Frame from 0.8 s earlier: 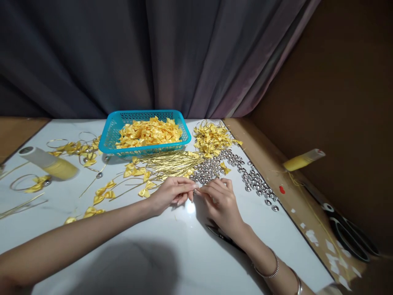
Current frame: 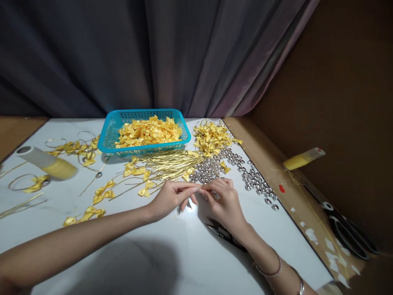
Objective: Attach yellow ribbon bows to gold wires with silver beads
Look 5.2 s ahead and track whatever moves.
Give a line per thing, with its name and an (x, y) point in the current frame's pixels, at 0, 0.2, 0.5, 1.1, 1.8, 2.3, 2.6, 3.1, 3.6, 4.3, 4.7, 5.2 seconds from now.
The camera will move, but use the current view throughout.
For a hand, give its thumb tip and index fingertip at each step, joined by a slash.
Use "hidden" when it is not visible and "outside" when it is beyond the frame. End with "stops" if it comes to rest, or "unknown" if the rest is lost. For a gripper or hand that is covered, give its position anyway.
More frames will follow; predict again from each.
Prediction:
left hand: (197, 188)/(201, 188) (197, 188)/(200, 190) (197, 189)/(201, 194) (197, 195)/(200, 195) (198, 190)/(197, 192) (198, 191)/(198, 192) (198, 189)/(197, 194) (199, 185)/(195, 193) (200, 187)/(197, 204) (195, 184)/(200, 188) (196, 185)/(203, 189) (197, 186)/(201, 192)
right hand: (202, 187)/(201, 195) (206, 189)/(203, 197) (206, 191)/(204, 199) (201, 189)/(202, 197) (200, 189)/(194, 192) (200, 189)/(198, 194) (202, 190)/(201, 197) (199, 190)/(200, 194) (205, 192)/(194, 194) (203, 190)/(201, 197) (210, 183)/(205, 180) (205, 186)/(200, 191)

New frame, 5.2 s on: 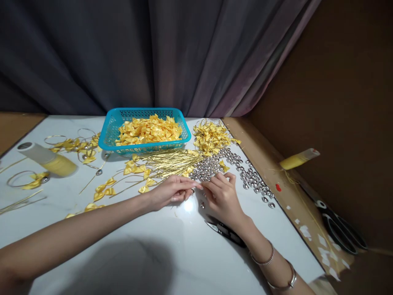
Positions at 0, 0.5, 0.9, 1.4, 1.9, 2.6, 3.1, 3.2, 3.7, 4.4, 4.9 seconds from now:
thin yellow thread: (197, 185) (198, 185) (198, 190) (200, 193) (198, 189) stops
left hand: (197, 184)/(201, 190) (198, 184)/(201, 189) (197, 191)/(199, 196) (198, 196)/(198, 198) (197, 189)/(197, 195) (196, 187)/(196, 191) stops
right hand: (205, 184)/(200, 189) (202, 187)/(202, 197) (200, 191)/(201, 201) (200, 190)/(202, 199) (196, 193)/(194, 193) (202, 187)/(200, 192) (202, 189)/(195, 193) (200, 189)/(193, 192) (201, 187)/(196, 191) (201, 189)/(192, 188) (201, 189)/(195, 193)

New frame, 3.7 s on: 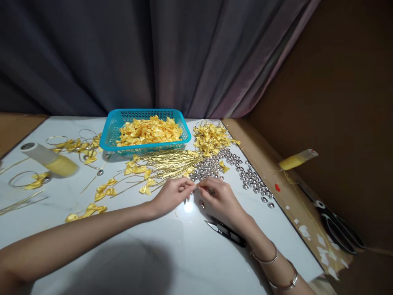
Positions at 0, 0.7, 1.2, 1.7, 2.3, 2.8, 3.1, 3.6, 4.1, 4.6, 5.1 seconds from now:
left hand: (195, 187)/(195, 191) (195, 187)/(195, 190) (196, 188)/(196, 190) (195, 187)/(195, 191) (196, 188)/(195, 188) (195, 195)/(200, 190) (191, 196)/(201, 188) (190, 195)/(199, 188) (193, 191)/(197, 190) (197, 189)/(196, 191) (200, 186)/(197, 189)
right hand: (201, 188)/(196, 191) (201, 189)/(192, 188) (201, 189)/(195, 193) (202, 189)/(193, 191) (202, 190)/(193, 191) (202, 191)/(196, 197) (203, 192)/(198, 200) (202, 192)/(195, 195) (200, 189)/(196, 192) (202, 188)/(197, 192) (207, 188)/(202, 185)

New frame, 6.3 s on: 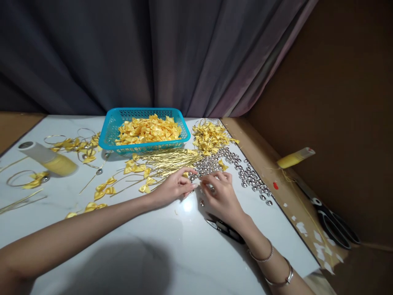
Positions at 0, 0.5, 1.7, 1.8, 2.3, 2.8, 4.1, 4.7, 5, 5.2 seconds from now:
thin yellow thread: (198, 184) (194, 187) (179, 259) (174, 265) (172, 266) (174, 242) (180, 233) (175, 228) (176, 223) (177, 220)
left hand: (199, 185)/(198, 176) (198, 183)/(197, 174) (189, 275)/(191, 232) (182, 285)/(185, 235) outside/(181, 266) (176, 252)/(167, 249) (176, 236)/(184, 235) (175, 228)/(179, 235) (177, 228)/(179, 228) (176, 225)/(178, 225)
right hand: (204, 184)/(199, 183) (199, 190)/(197, 174) (183, 253)/(175, 264) (182, 256)/(175, 273) (184, 255)/(173, 270) (190, 233)/(181, 246) (184, 224)/(185, 237) (175, 227)/(175, 235) (177, 222)/(182, 231) (180, 218)/(183, 227)

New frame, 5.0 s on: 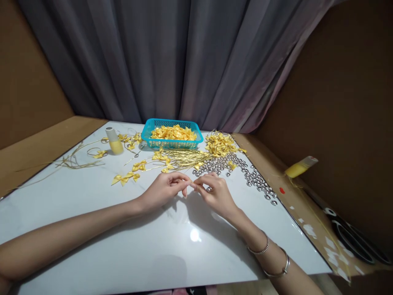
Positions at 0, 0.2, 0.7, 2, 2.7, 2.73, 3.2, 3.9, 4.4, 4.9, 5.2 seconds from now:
left hand: (191, 182)/(192, 187) (191, 181)/(191, 187) (191, 182)/(191, 187) (188, 185)/(185, 194) (189, 185)/(186, 193) (189, 185)/(187, 192) (189, 186)/(190, 186) (192, 190)/(197, 183) (190, 183)/(197, 185) (196, 188)/(194, 196) (195, 188)/(193, 197)
right hand: (191, 183)/(194, 192) (193, 182)/(195, 190) (194, 184)/(189, 188) (197, 185)/(188, 189) (198, 186)/(188, 190) (198, 186)/(188, 190) (196, 185)/(191, 190) (198, 188)/(193, 193) (202, 187)/(196, 192) (201, 190)/(197, 193) (201, 190)/(196, 192)

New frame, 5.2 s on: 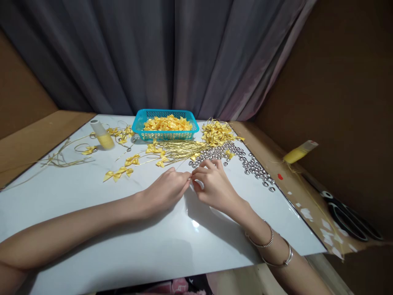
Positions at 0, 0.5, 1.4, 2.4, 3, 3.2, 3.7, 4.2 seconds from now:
thin yellow thread: (191, 179) (191, 180) (192, 176) (191, 175) (186, 176) (183, 175) (167, 175) (172, 162)
left hand: (190, 180)/(189, 190) (187, 180)/(189, 187) (189, 178)/(191, 182) (189, 176)/(191, 181) (192, 173)/(193, 162) (184, 175)/(189, 163) (172, 178)/(166, 185) (174, 164)/(169, 171)
right hand: (196, 182)/(192, 184) (195, 181)/(191, 185) (198, 175)/(193, 175) (196, 174)/(190, 172) (186, 183)/(185, 159) (187, 177)/(183, 169) (182, 179)/(163, 164) (181, 160)/(177, 167)

